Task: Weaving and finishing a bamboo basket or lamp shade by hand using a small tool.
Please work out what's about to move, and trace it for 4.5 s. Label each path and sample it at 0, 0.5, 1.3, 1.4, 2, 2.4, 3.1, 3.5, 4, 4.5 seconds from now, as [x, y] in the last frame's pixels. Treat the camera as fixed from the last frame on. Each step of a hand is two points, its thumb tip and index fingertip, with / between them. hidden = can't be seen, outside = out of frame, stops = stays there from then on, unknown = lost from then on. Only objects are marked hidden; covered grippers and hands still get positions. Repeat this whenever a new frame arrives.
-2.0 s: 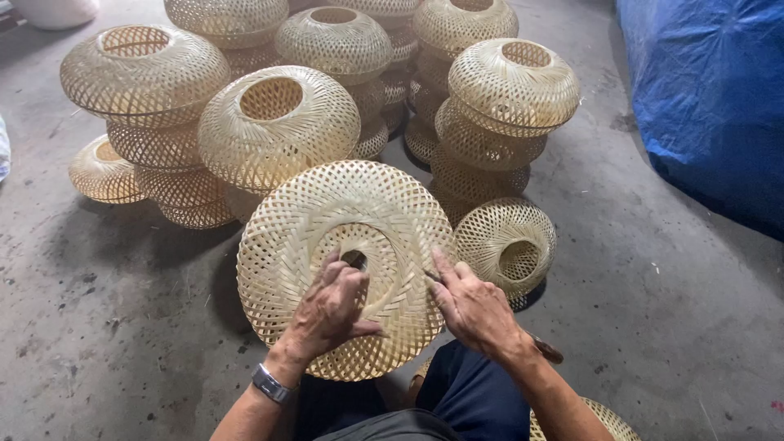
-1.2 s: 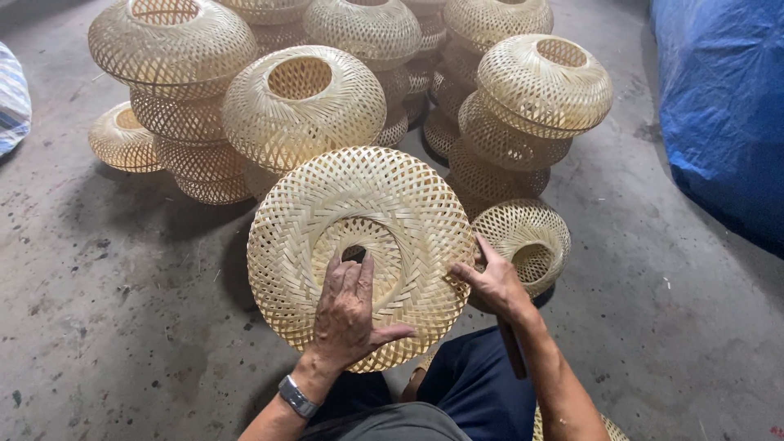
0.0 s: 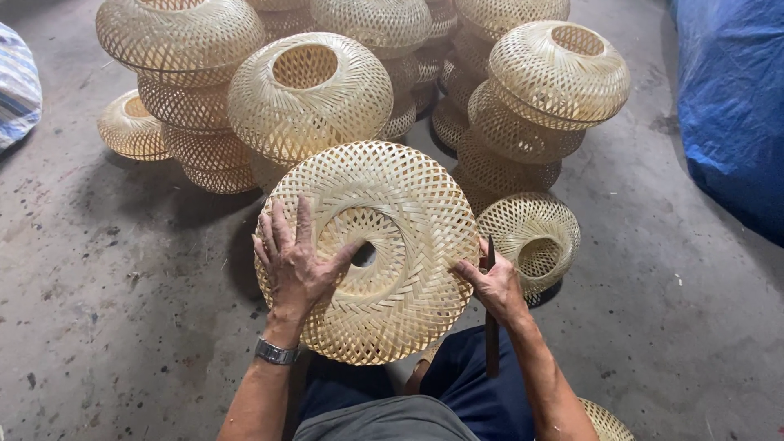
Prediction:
woven bamboo lamp shade: [366, 252] [373, 257] [365, 231] [366, 236] [361, 235] [361, 239] [386, 245] [390, 247] [393, 233] [393, 233]
knife with long wooden handle: [491, 314] [488, 340] [524, 345] [516, 344] [503, 352] [538, 329] [571, 303] [553, 315] [636, 306] [558, 318]
left hand: [362, 252]/[302, 200] [413, 278]/[360, 245] [401, 251]/[346, 228] [401, 252]/[345, 228] [408, 253]/[351, 235] [402, 249]/[351, 238] [424, 249]/[386, 217] [427, 258]/[393, 220] [417, 239]/[383, 214] [421, 227]/[387, 213]
right hand: [457, 264]/[462, 241] [447, 287]/[467, 267] [478, 294]/[487, 259] [462, 298]/[471, 260] [428, 295]/[432, 256] [480, 278]/[479, 242] [462, 305]/[432, 270] [455, 308]/[432, 280] [576, 226]/[580, 195] [471, 297]/[471, 240]

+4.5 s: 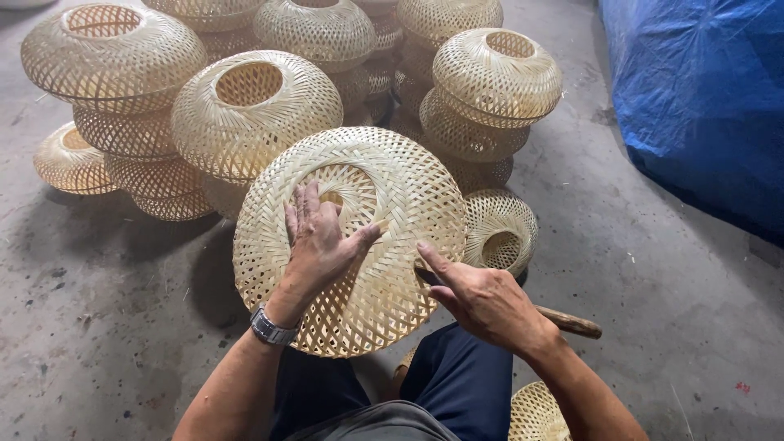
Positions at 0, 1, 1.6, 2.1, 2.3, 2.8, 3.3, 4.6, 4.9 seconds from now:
knife with long wooden handle: [512, 304] [514, 303] [514, 300] [520, 302] [520, 302] [570, 308] [513, 305] [520, 319] [505, 338]
left hand: [377, 231]/[343, 220] [377, 226]/[337, 214] [381, 232]/[345, 216] [386, 228]/[347, 216] [389, 233]/[349, 220] [383, 228]/[346, 209] [390, 228]/[349, 216] [390, 221]/[351, 211] [391, 214]/[352, 204]
right hand: [430, 294]/[425, 239] [433, 292]/[426, 235] [434, 272]/[417, 241] [442, 290]/[429, 240] [430, 296]/[410, 255] [493, 256]/[486, 222] [430, 292]/[425, 233] [453, 276]/[447, 234] [417, 316]/[408, 265]

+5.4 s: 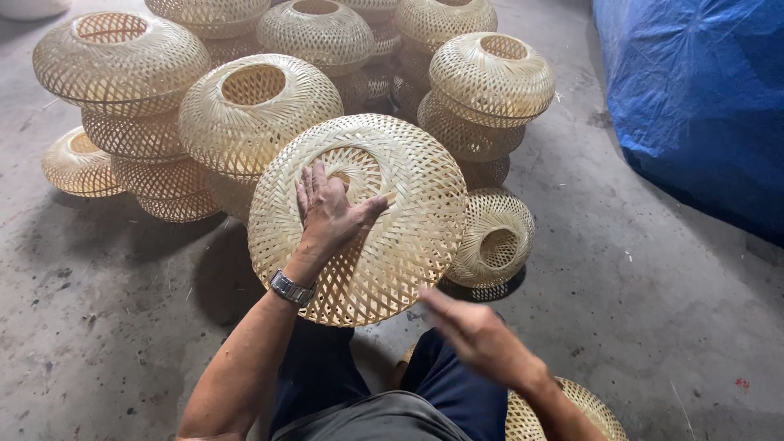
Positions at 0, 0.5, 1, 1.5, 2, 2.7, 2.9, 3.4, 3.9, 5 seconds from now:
woven bamboo lamp shade: [358, 219] [361, 208] [359, 206] [360, 207] [361, 208] [394, 228] [395, 236] [383, 238] [370, 254] [374, 259]
knife with long wooden handle: [496, 355] [479, 312] [472, 314] [461, 311] [476, 308] [507, 310] [494, 324] [514, 310] [476, 319] [491, 325]
left hand: [385, 202]/[347, 198] [399, 201]/[356, 199] [400, 197]/[353, 200] [400, 197]/[355, 201] [396, 203]/[354, 203] [398, 220]/[377, 215] [403, 220]/[392, 218] [389, 237]/[368, 218] [371, 283]/[351, 251] [402, 305]/[355, 257]
right hand: [423, 336]/[403, 305] [409, 277]/[415, 230] [401, 268]/[402, 232] [396, 271]/[393, 236] [403, 277]/[404, 234] [483, 255]/[500, 223] [467, 266]/[488, 246] [487, 256]/[506, 233] [439, 280]/[464, 236] [459, 280]/[472, 248]

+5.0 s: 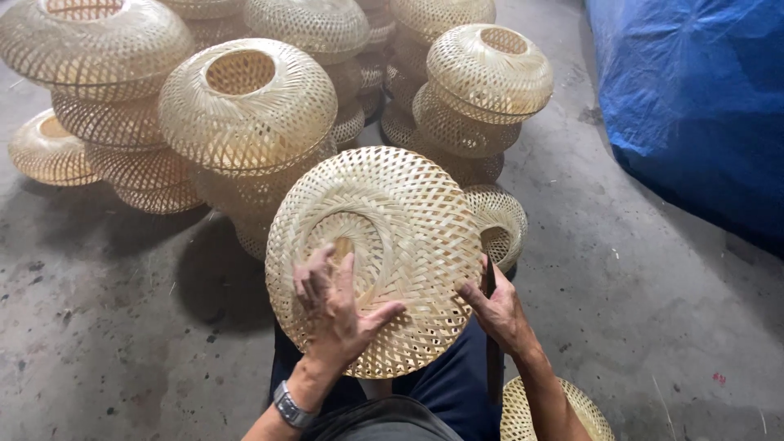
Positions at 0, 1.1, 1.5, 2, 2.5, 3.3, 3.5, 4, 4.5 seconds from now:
woven bamboo lamp shade: [374, 261] [362, 248] [370, 242] [371, 243] [365, 241] [370, 267] [374, 271] [373, 270] [370, 294]
knife with long wooden handle: [492, 331] [543, 353] [503, 295] [505, 306] [503, 306] [481, 307] [499, 303] [496, 297] [513, 308]
left hand: [403, 309]/[355, 259] [408, 354]/[388, 265] [394, 341]/[399, 284] [389, 323]/[399, 283] [392, 338]/[398, 281] [389, 372]/[397, 285] [388, 380]/[397, 280] [384, 378]/[400, 291] [350, 395]/[379, 284]
right hand: [462, 285]/[473, 251] [507, 287]/[495, 280] [415, 295]/[406, 238] [426, 276]/[415, 228] [423, 277]/[414, 240] [412, 276]/[398, 249] [423, 271]/[414, 239] [407, 286]/[390, 256] [462, 241]/[479, 214]

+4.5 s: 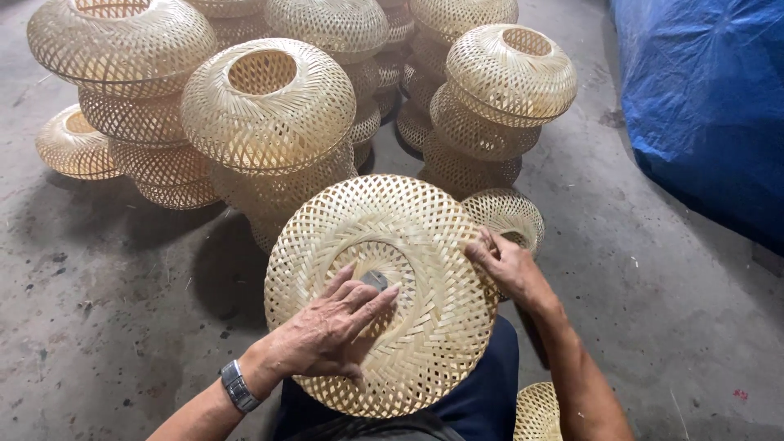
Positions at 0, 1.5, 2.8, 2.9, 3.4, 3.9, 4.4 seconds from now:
woven bamboo lamp shade: [381, 294] [432, 238] [422, 223] [423, 223] [431, 219] [424, 215] [440, 203]
knife with long wooden handle: [524, 312] [539, 341] [580, 329] [580, 329] [601, 322] [644, 316] [590, 315]
left hand: [359, 394]/[391, 284] [417, 233]/[385, 198] [438, 244]/[374, 197] [440, 244]/[374, 194] [453, 232]/[391, 172] [460, 236]/[402, 170] [467, 224]/[401, 163]
right hand: [474, 243]/[492, 217] [475, 293]/[511, 250] [495, 284]/[511, 231] [496, 283]/[504, 235] [510, 285]/[502, 247] [539, 275]/[508, 247] [523, 265]/[520, 236]

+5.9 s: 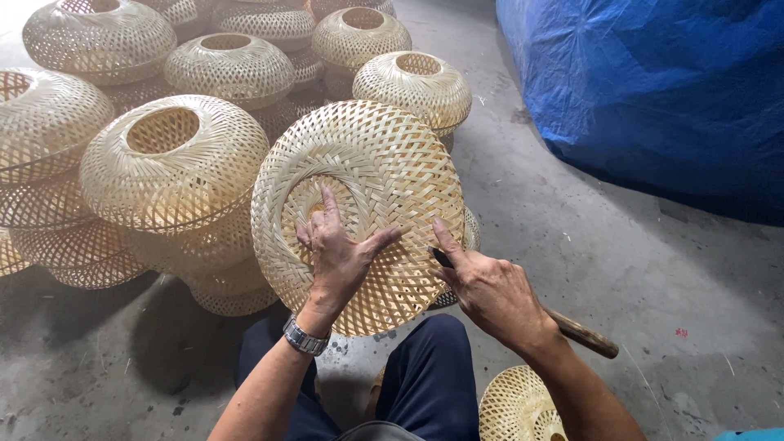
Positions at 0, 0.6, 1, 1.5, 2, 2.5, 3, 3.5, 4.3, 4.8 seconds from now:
knife with long wooden handle: [527, 306] [514, 314] [473, 313] [469, 314] [502, 303] [489, 313] [489, 311] [487, 317] [497, 313] [465, 326]
left hand: [402, 239]/[323, 192] [402, 239]/[322, 201] [399, 236]/[317, 212] stops
right hand: [443, 276]/[441, 220] [434, 272]/[427, 239] [419, 272]/[417, 240] [415, 276]/[415, 241] [465, 249]/[466, 221] [421, 276]/[432, 226] [422, 273]/[425, 232] [419, 268]/[421, 234] [426, 269]/[431, 226] [401, 291]/[390, 259]

